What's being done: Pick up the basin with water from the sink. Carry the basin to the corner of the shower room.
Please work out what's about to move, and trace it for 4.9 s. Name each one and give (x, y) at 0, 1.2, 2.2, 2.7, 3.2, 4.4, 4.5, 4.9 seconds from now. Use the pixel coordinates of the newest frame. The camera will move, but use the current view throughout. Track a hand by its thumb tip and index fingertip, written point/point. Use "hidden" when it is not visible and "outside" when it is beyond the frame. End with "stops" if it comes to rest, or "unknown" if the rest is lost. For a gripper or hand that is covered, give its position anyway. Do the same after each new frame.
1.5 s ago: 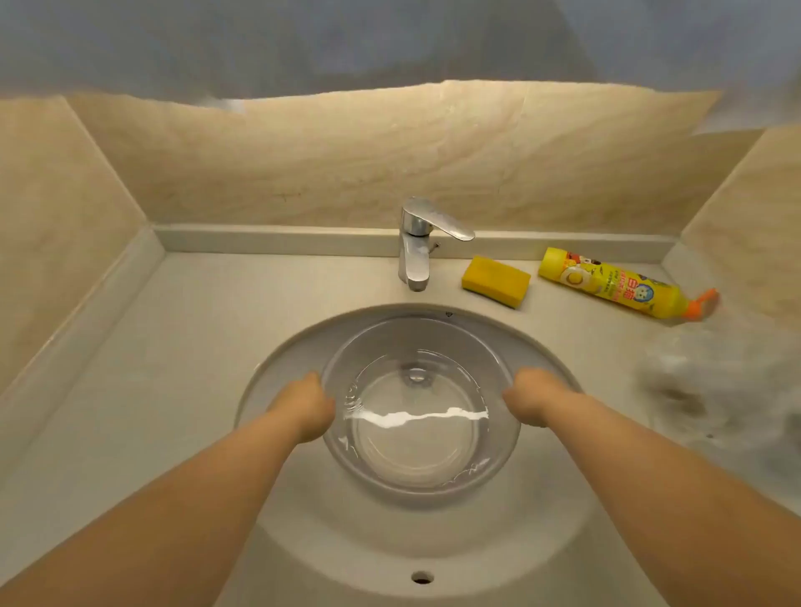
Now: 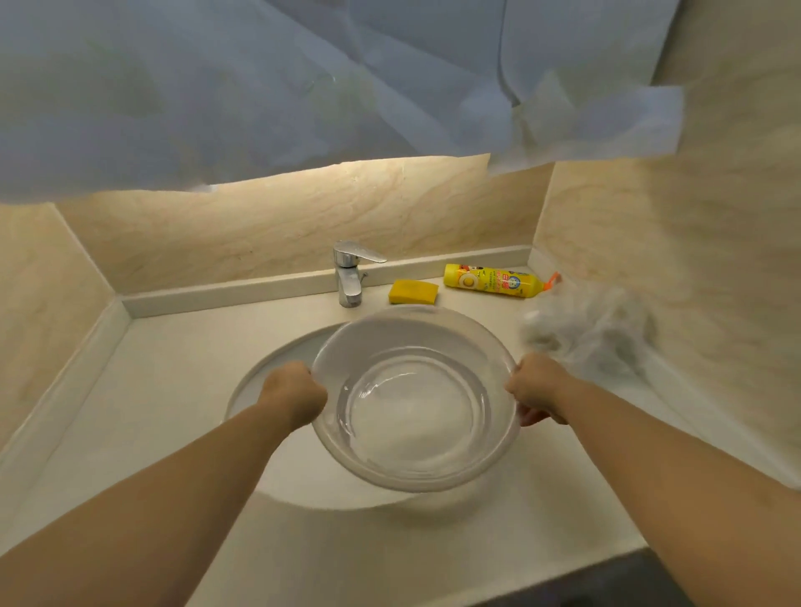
clear plastic basin: (416, 399) outside outside outside outside outside outside outside
left hand: (312, 389)/(313, 395) outside outside outside outside outside outside outside
right hand: (521, 392)/(509, 397) outside unknown

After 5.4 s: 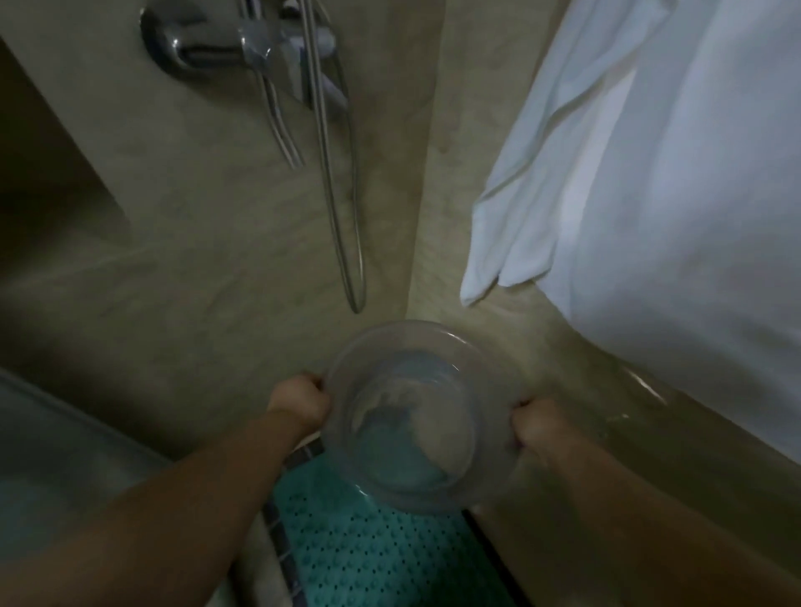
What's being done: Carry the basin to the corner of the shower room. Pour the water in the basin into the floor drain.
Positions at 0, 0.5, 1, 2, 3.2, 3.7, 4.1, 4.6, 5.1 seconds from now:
clear plastic basin: (421, 415) (407, 395) (398, 413) (400, 426) stops
left hand: (327, 392)/(322, 398) (337, 397)/(333, 403) (351, 411)/(347, 416) (358, 416)/(355, 423) (361, 415)/(357, 421) (362, 412)/(358, 420) (360, 414)/(359, 418) (362, 410)/(359, 414) (360, 409)/(358, 409)
right hand: (513, 410)/(509, 415) (466, 372)/(461, 377) (443, 398)/(442, 403) (440, 419)/(439, 422) (442, 417)/(441, 421) stops

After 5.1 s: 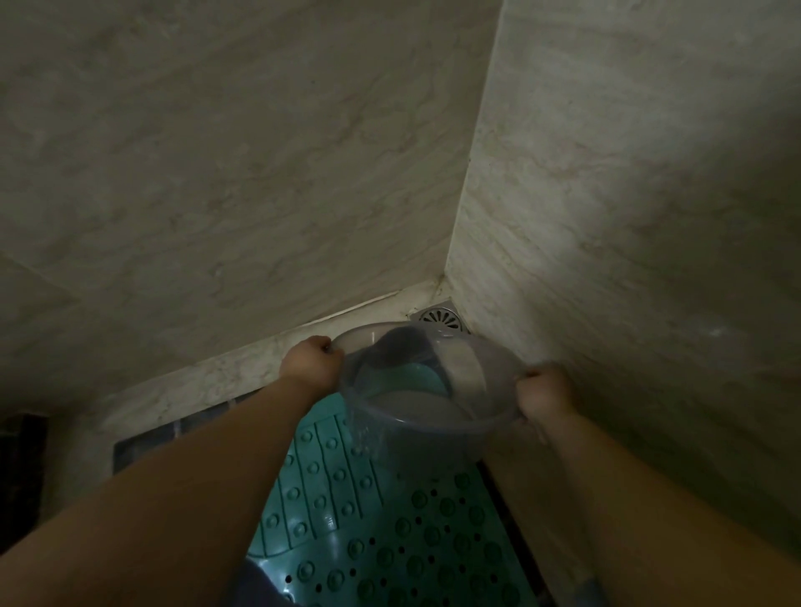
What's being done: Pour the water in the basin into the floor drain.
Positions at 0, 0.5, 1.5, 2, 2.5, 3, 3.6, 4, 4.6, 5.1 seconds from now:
clear plastic basin: (429, 395) (430, 395) (429, 391) (431, 387) (430, 382) (432, 378) (429, 374) (424, 370) (431, 356) (435, 348)
left hand: (334, 345)/(332, 345) (333, 348)/(330, 339) (335, 341)/(330, 333) (342, 334)/(333, 332) (345, 330)/(337, 332) (342, 313)/(345, 324) (336, 305)/(344, 315) (332, 308)/(335, 313) (346, 298)/(341, 300) (370, 294)/(338, 292)
right hand: (524, 386)/(518, 387) (525, 381)/(521, 381) (526, 373)/(512, 367) (528, 360)/(511, 360) (525, 353)/(509, 364) (525, 347)/(510, 359) (517, 359)/(517, 336) (503, 348)/(518, 326) (512, 325)/(523, 318) (517, 315)/(517, 321)

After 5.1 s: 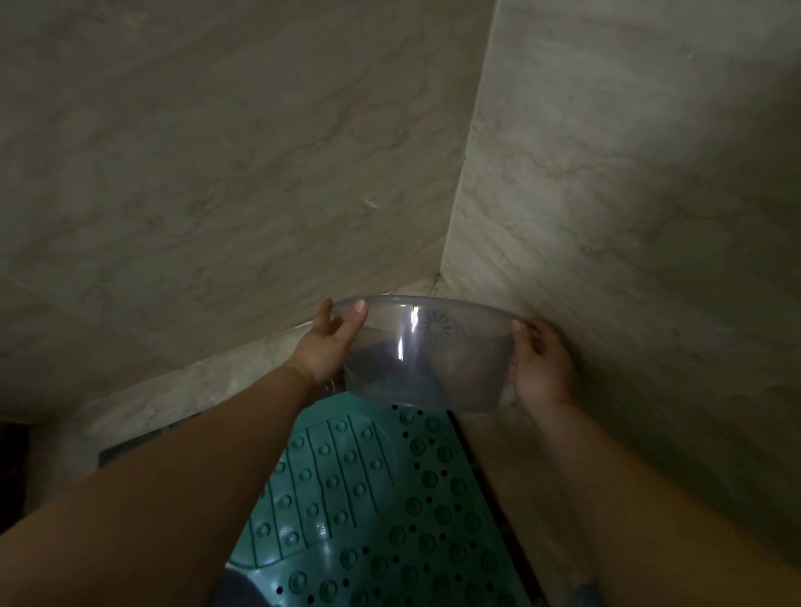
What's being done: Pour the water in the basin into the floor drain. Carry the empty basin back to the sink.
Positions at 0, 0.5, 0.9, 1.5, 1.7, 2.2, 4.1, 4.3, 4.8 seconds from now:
left hand: (361, 298)/(329, 295) (371, 287)/(339, 294) (374, 285)/(345, 300) stops
right hand: (513, 318)/(514, 324) (525, 306)/(524, 316) stops

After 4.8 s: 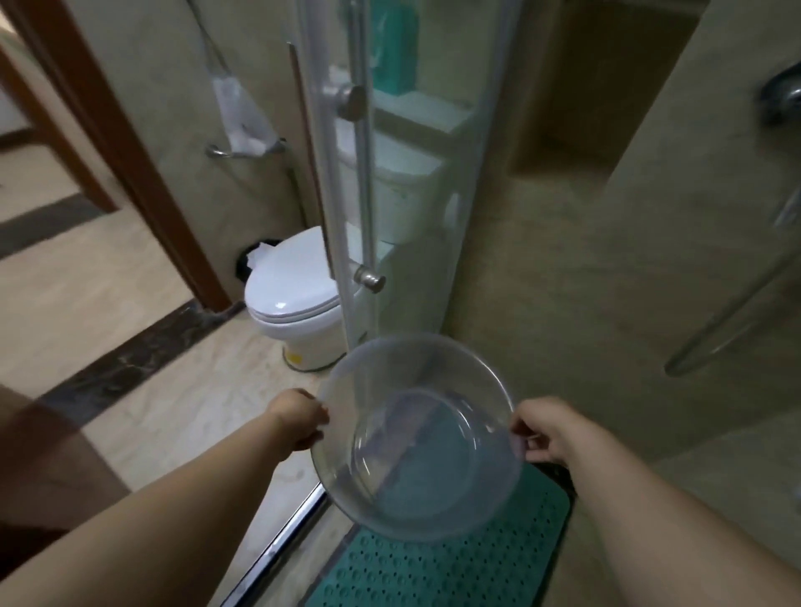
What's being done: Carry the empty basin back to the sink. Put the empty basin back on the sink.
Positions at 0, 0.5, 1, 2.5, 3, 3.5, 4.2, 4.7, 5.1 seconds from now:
clear plastic basin: (417, 437) (186, 384) (90, 267) outside outside outside (141, 36) (152, 49) (151, 48)
left hand: (327, 421)/(323, 416) (67, 407)/(66, 398) outside outside outside outside (122, 27)/(128, 27) (139, 40)/(141, 37) (136, 37)/(138, 38)
right hand: (519, 433)/(512, 425) (298, 350)/(284, 351) (195, 218)/(197, 221) outside (7, 6)/(14, 13) outside (159, 37)/(167, 45) (167, 51)/(175, 55) (166, 55)/(172, 61)

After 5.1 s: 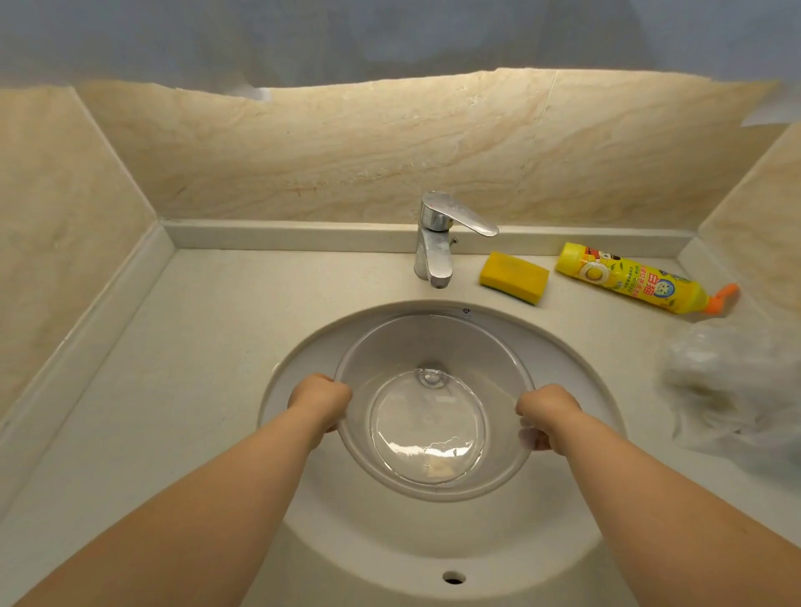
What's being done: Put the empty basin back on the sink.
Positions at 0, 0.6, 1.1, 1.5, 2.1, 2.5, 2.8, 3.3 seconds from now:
right hand: (531, 414)/(526, 413) (539, 403)/(527, 400) (539, 402)/(522, 397) (545, 410)/(533, 410) (540, 407)/(528, 412) (542, 413)/(527, 415) (541, 417)/(528, 422) (539, 417)/(534, 422)

